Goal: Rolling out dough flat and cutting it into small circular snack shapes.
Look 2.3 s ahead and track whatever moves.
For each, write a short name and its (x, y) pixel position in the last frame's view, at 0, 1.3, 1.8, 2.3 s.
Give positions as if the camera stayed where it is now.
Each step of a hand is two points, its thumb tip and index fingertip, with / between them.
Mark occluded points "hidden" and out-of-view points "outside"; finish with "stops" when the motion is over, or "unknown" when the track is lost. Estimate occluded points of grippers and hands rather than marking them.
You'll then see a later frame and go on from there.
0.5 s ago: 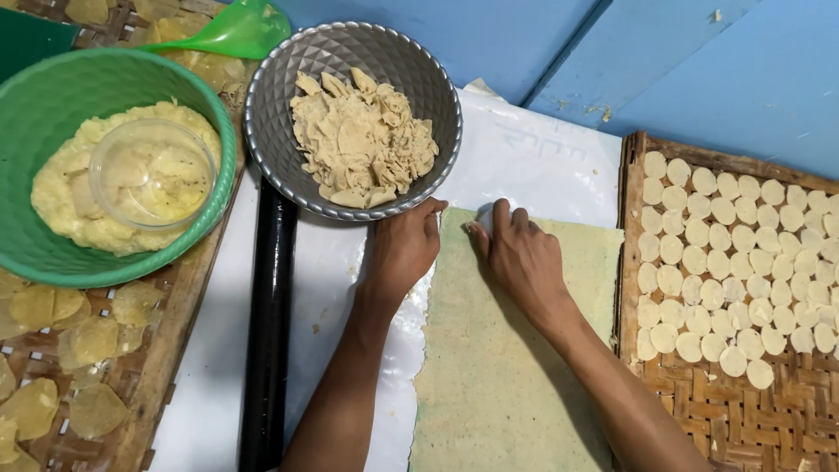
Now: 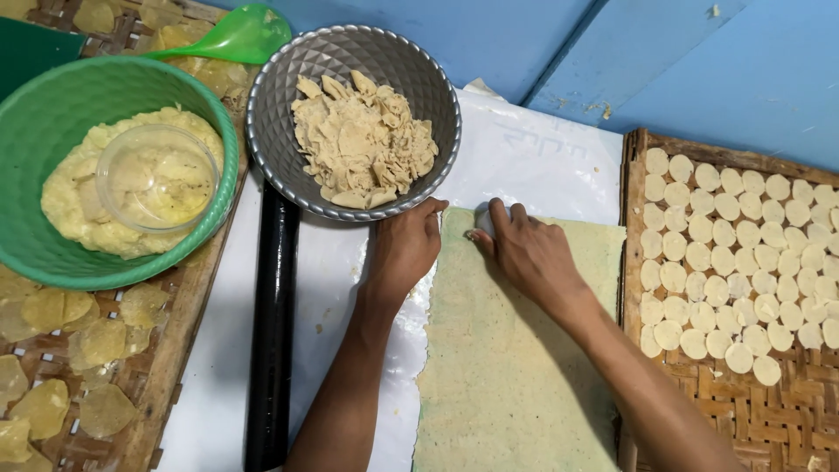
small round plastic dough cutter: (485, 218) (516, 225) (518, 228) (571, 240)
left hand: (429, 212)/(447, 202) (444, 202)/(441, 210) stops
right hand: (479, 231)/(494, 214) (505, 237)/(523, 222) (508, 238)/(525, 221) (560, 250)/(579, 223)

